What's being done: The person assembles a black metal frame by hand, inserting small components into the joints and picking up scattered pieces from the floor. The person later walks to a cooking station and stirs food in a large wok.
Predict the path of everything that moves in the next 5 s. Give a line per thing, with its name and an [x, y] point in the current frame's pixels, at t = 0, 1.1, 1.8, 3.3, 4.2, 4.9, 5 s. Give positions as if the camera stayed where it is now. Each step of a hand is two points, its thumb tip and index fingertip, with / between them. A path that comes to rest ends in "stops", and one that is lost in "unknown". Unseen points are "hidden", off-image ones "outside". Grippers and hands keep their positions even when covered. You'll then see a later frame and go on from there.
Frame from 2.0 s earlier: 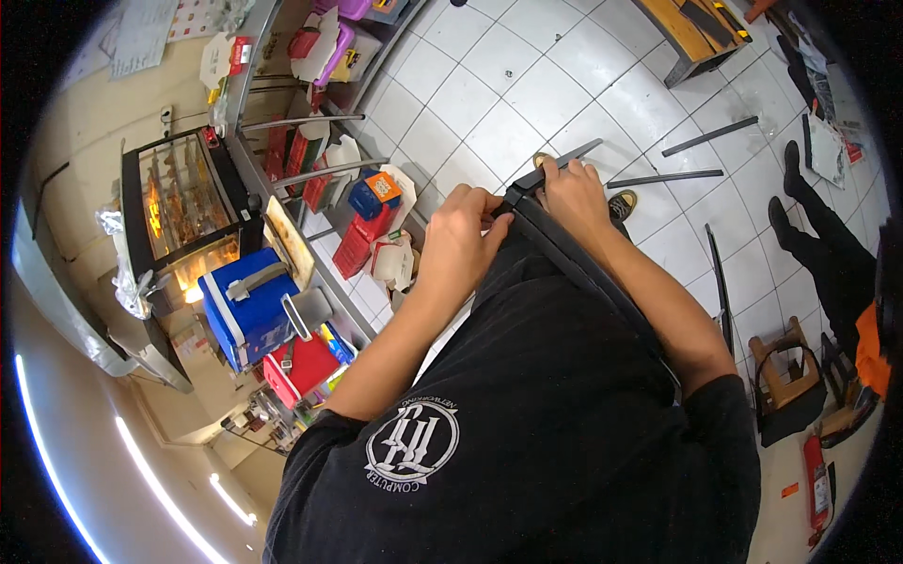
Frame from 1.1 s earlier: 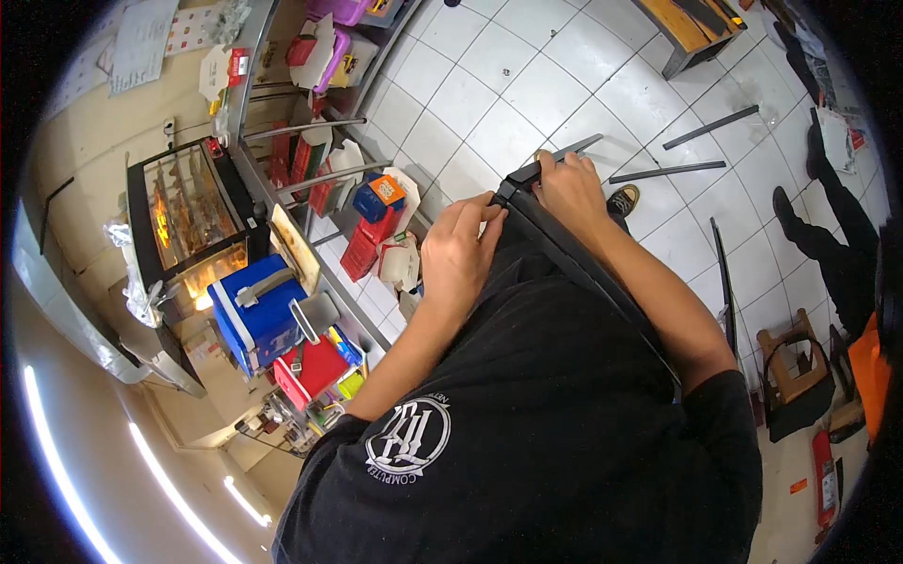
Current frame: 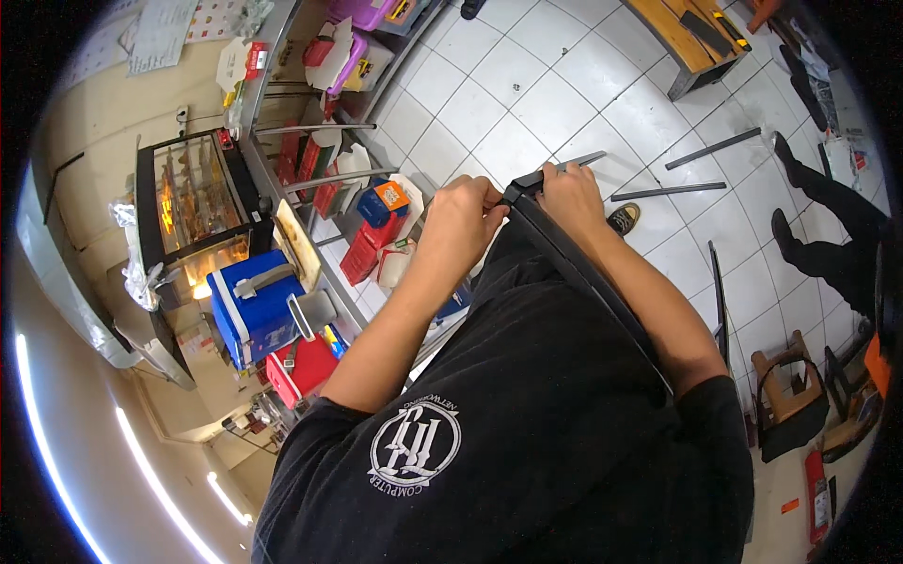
black metal frame: [593, 279] [606, 255] [600, 255] [697, 240] hidden hidden hidden
small metal hex key: [502, 203] [519, 176] hidden hidden hidden hidden hidden
left hand: [503, 210]/[492, 201] [528, 181]/[534, 178] [526, 169]/[519, 181] [609, 91]/[625, 115] [472, 353]/[487, 338] [389, 451]/[386, 442] [381, 439]/[382, 432]
right hand: [538, 191]/[552, 180] [557, 178]/[557, 154] [548, 176]/[550, 155] [736, 177]/[729, 190] [497, 304]/[481, 282] [386, 450]/[383, 439] [379, 445]/[382, 437]

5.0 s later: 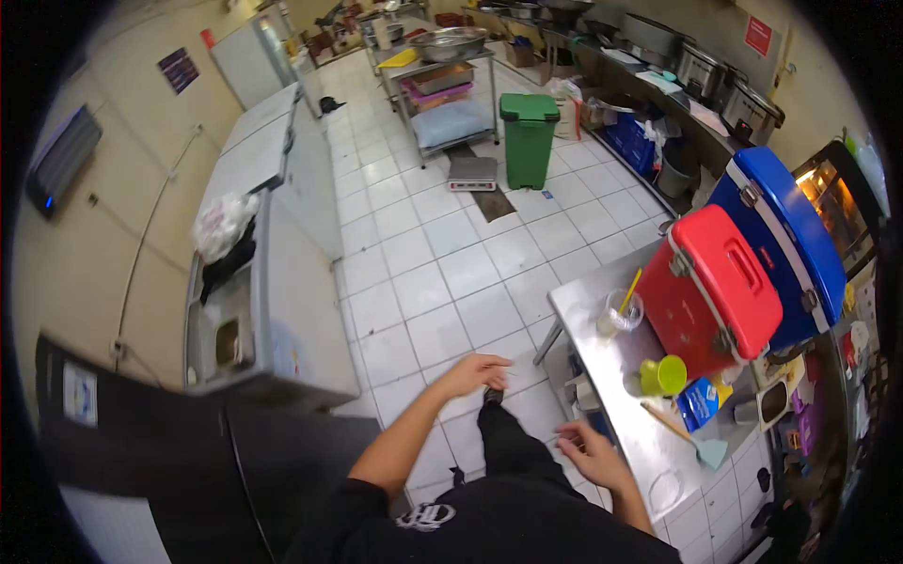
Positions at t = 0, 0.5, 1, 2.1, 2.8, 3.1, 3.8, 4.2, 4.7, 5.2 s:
long metal spatula: hidden hidden hidden hidden [539, 11] outside hidden hidden outside hidden
left hand: [500, 367]/[512, 367] [334, 313]/[340, 325] [508, 93]/[507, 104] [528, 50]/[531, 52] [463, 10]/[463, 13] [466, 23]/[467, 27] [477, 23]/[479, 26] [465, 33]/[467, 38] [464, 37]/[467, 40] [486, 44]/[485, 47]
right hand: [554, 441]/[554, 431] [543, 200]/[538, 199] [647, 106]/[647, 112] [536, 10]/[533, 16] [536, 18]/[543, 19] [529, 5]/[532, 4] [480, 10]/[481, 10] [478, 14]/[479, 13] outside [476, 14]/[477, 14]

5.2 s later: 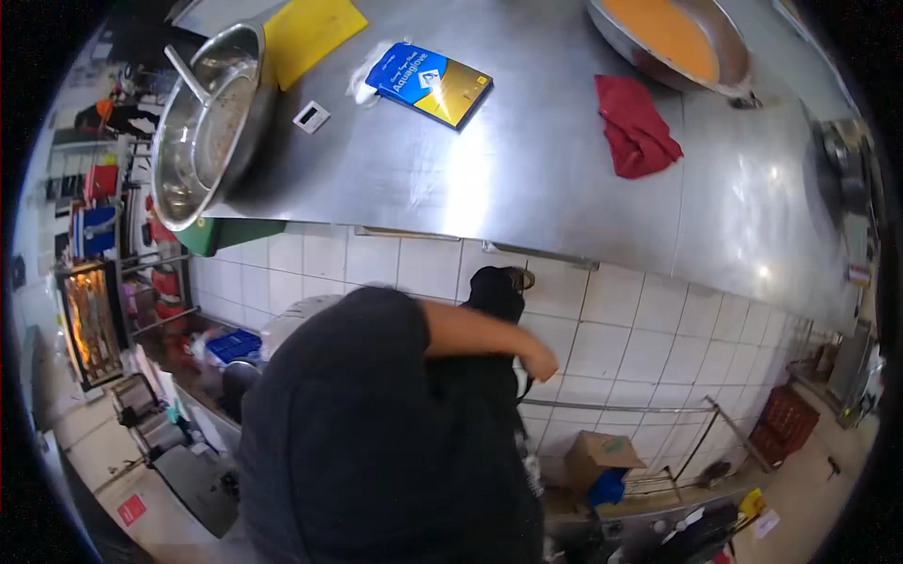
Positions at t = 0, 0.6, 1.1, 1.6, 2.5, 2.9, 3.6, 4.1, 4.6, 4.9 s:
left hand: [536, 386]/[535, 376] [454, 375]/[451, 373] [429, 275]/[422, 274] [474, 278]/[467, 273] [547, 343]/[543, 334] [571, 366]/[569, 353] [555, 337]/[549, 323] [551, 310]/[557, 297] [579, 343]/[576, 333] [562, 348]/[559, 338]
right hand: [651, 480]/[648, 483] [601, 398]/[604, 394] outside outside outside outside outside outside outside outside

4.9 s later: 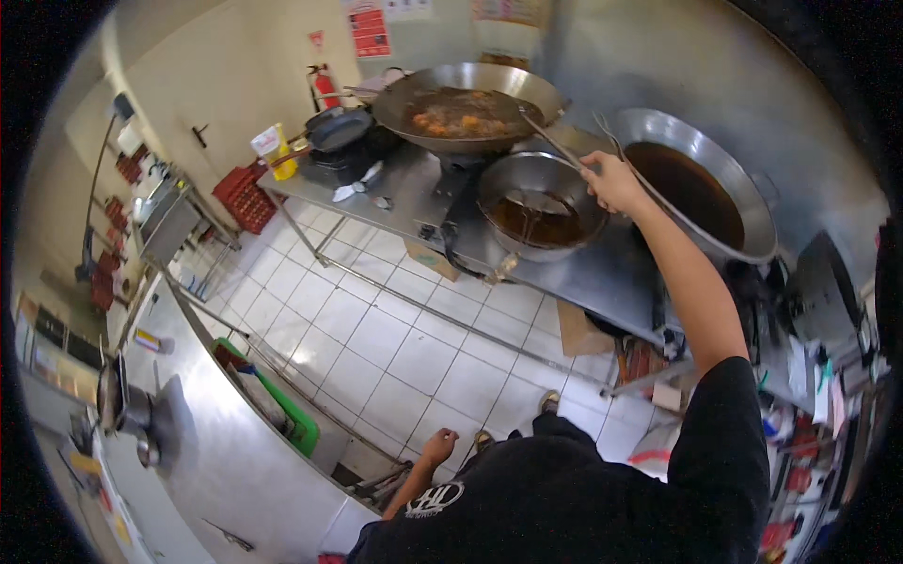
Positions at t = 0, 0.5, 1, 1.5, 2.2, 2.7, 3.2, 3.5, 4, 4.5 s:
long metal spatula: [556, 145] [591, 240] hidden hidden hidden hidden hidden hidden hidden hidden
left hand: [457, 431]/[457, 435] [455, 444]/[452, 448] [599, 426]/[594, 432] [753, 451]/[750, 454] unknown
right hand: [591, 174]/[592, 169] [601, 286]/[599, 279] [623, 426]/[615, 426] [743, 471]/[745, 462] [779, 562]/[778, 561] unknown

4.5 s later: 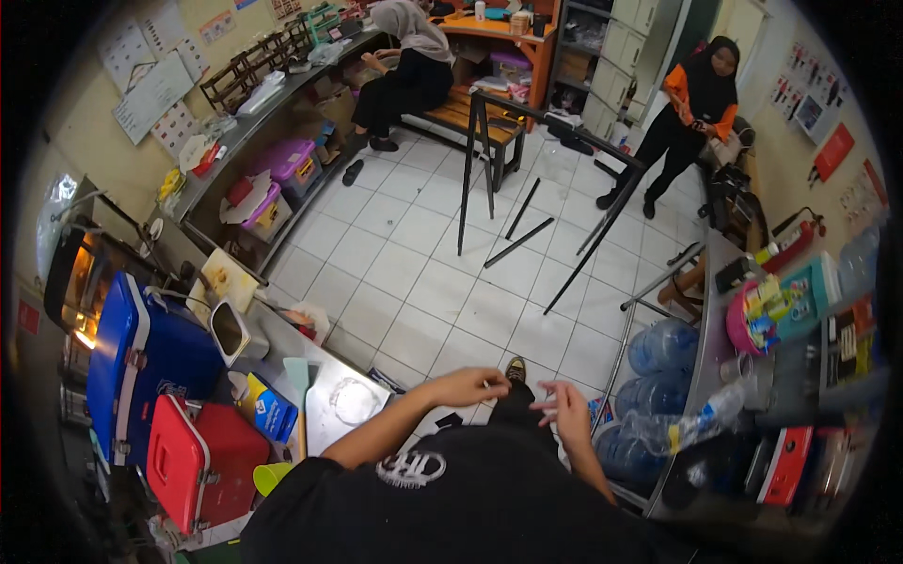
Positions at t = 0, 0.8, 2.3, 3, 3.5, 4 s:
black metal frame: [560, 124] [560, 124] [538, 136] stops
small metal hex key: [421, 399] [438, 158] [459, 121] [468, 110] stops
left hand: [508, 393]/[508, 387] [434, 158]/[439, 163] [483, 114]/[478, 127] stops
right hand: [553, 389]/[537, 391] [442, 155]/[438, 158] [450, 118]/[451, 121] [463, 110]/[459, 112] [463, 111]/[460, 107] [470, 109]/[467, 114]

